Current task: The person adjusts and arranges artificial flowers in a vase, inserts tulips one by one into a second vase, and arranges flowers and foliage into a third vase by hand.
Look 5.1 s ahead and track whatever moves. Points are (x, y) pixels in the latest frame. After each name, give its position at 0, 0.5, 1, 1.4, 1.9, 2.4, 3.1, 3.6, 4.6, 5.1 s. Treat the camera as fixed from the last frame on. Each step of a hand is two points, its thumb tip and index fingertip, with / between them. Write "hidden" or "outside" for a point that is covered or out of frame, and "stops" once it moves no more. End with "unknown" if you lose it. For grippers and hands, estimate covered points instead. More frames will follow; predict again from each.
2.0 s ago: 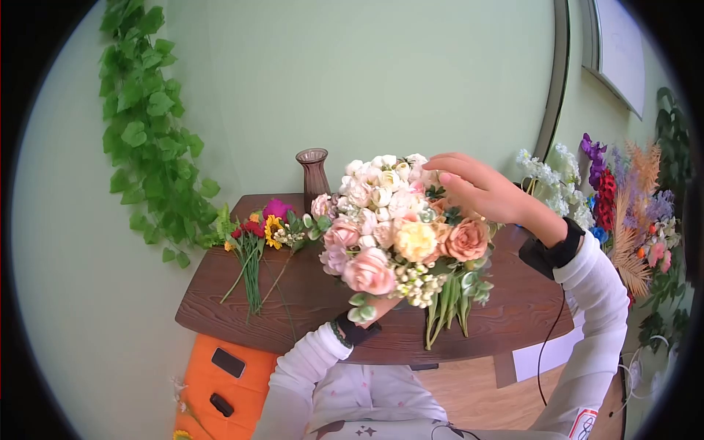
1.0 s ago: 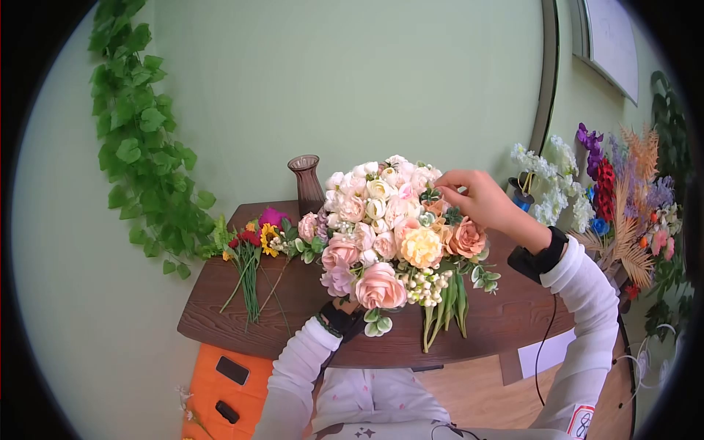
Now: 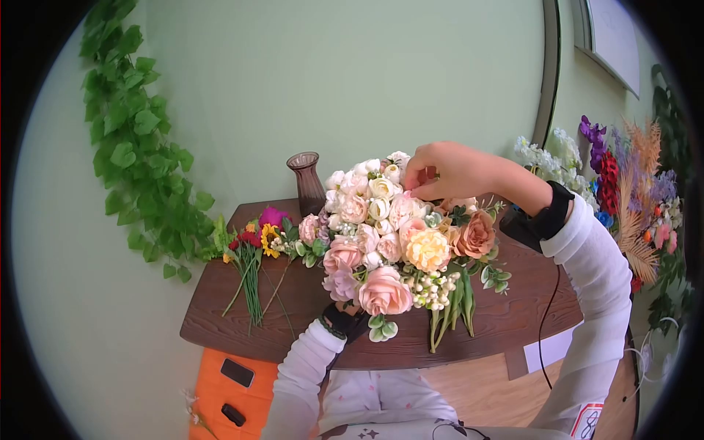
right hand: (414, 194)/(416, 189) (420, 187)/(422, 184) (415, 181)/(404, 166) (367, 206)/(354, 171) (338, 227)/(342, 199) (344, 230)/(343, 197) (449, 197)/(439, 164) (457, 204)/(448, 175) (525, 300)/(510, 283) (462, 325)/(453, 332)

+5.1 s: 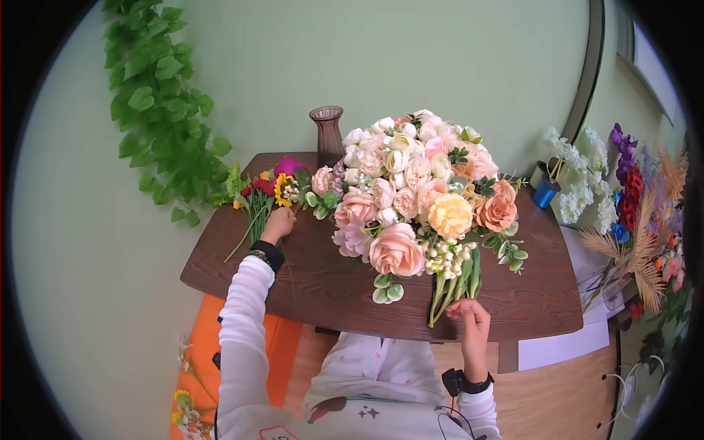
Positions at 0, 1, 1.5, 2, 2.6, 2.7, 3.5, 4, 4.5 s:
white berry sprig with leaves: (296, 192) (477, 327) (568, 328) (554, 313) (488, 316) (487, 320) (553, 338) (558, 331) (549, 328)
left hand: (293, 218)/(289, 219) (387, 322)/(409, 310) (396, 327)/(405, 318) unknown
right hand: (465, 304)/(455, 309) (419, 340)/(418, 309) (527, 309)/(523, 297) (527, 232)/(546, 205) (472, 249)/(459, 221) (472, 257)/(457, 227) (529, 278)/(520, 251) (546, 289)/(533, 269) (529, 287)/(517, 272)

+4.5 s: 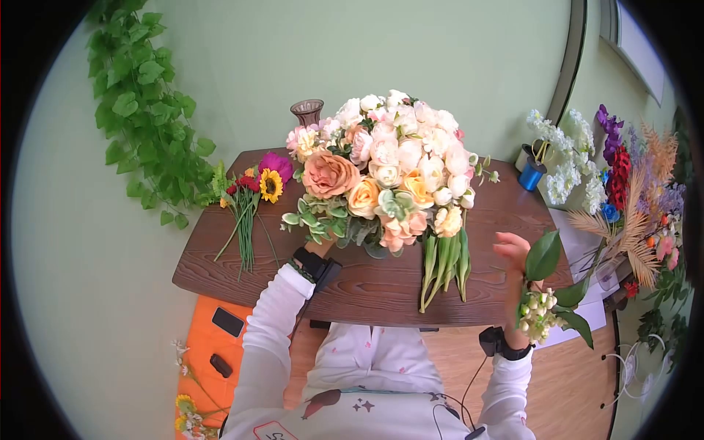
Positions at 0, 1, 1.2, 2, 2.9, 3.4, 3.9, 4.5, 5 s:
white berry sprig with leaves: (540, 305) (541, 262) (538, 248) (520, 249) (484, 218) (530, 284) (509, 277) (473, 187) (472, 189)
right hand: (517, 264)/(504, 251) (497, 255)/(496, 242) (504, 256)/(500, 236) (486, 247)/(474, 232) (447, 205)/(433, 196) (495, 233)/(479, 227) (476, 215)/(454, 219) (419, 210)/(419, 175) (416, 211)/(419, 179)

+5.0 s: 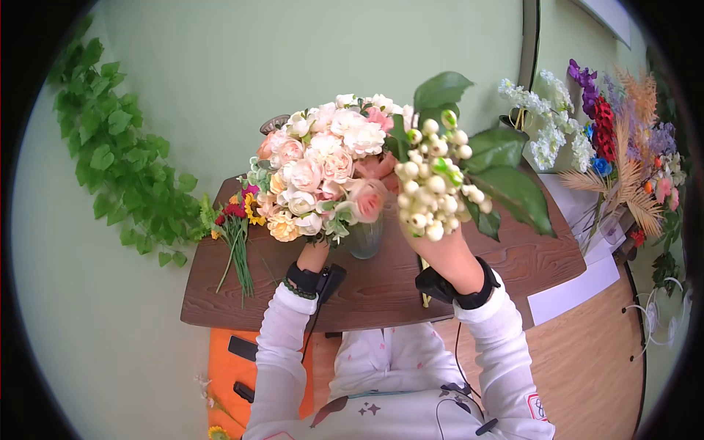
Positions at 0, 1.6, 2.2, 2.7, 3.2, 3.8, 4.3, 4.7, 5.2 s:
white berry sprig with leaves: (442, 176) (414, 152) (397, 184) (378, 204) (377, 203) (392, 206) (388, 211) (386, 217) (393, 214)
right hand: (389, 211)/(383, 178) (387, 186)/(386, 160) (386, 221)/(387, 197) (377, 216)/(377, 205) (371, 215)/(374, 203) (375, 221)/(372, 201) (377, 219)/(381, 207) (377, 219)/(378, 201) (395, 218)/(392, 198)

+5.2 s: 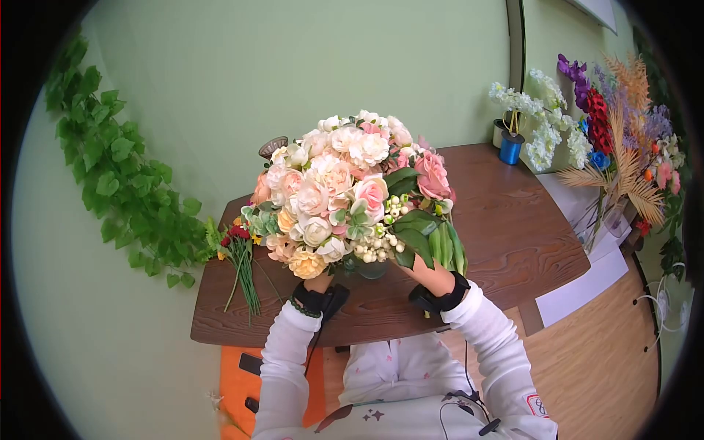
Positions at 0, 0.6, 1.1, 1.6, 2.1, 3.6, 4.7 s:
white berry sprig with leaves: (385, 231) (388, 232) (399, 224) (393, 219) (404, 220) (424, 217) (430, 218)
left hand: (332, 260)/(326, 240) (334, 259)/(329, 239) (336, 249)/(333, 230) (339, 248)/(336, 229) (330, 248)/(328, 230) (335, 240)/(332, 224) (332, 239)/(331, 224)
right hand: (388, 235)/(383, 215) (397, 247)/(400, 186) (422, 244)/(442, 183) (401, 229)/(406, 176) (411, 246)/(422, 181) (357, 122)/(359, 88) (350, 145)/(351, 127)

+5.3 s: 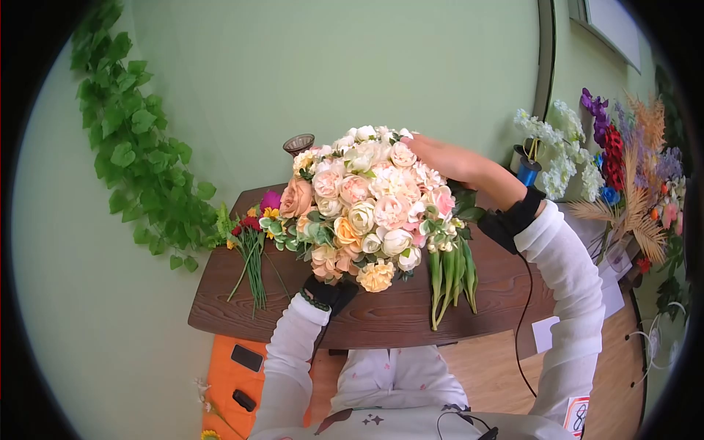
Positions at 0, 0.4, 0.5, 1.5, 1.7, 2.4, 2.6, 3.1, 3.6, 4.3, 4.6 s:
pink and cream rose bouquet: (368, 203) (369, 203) (369, 203) (371, 201) (370, 201) (368, 199) (368, 199) (375, 198) (380, 201) stops
white berry sprig with leaves: (447, 231) (447, 229) (447, 229) (448, 229) (447, 227) (438, 225) (437, 225) (452, 219) (465, 212) (474, 201) (473, 201)
left hand: (347, 244)/(348, 229) (348, 240)/(349, 226) (348, 237)/(349, 222) (340, 241)/(343, 228) (338, 235)/(341, 223) (348, 242)/(350, 230) (348, 244)/(351, 233) (357, 244)/(359, 233) (363, 235)/(364, 225) (359, 258)/(361, 248) (360, 259)/(362, 248)
right hand: (406, 141)/(404, 139) (406, 134)/(405, 129) (400, 132)/(403, 119) (460, 125)/(444, 112) (506, 137)/(488, 122) (412, 246)/(408, 226) (407, 244)/(405, 224) (395, 249)/(398, 231) (394, 268)/(393, 249) (391, 302)/(386, 253) (389, 302)/(377, 263)

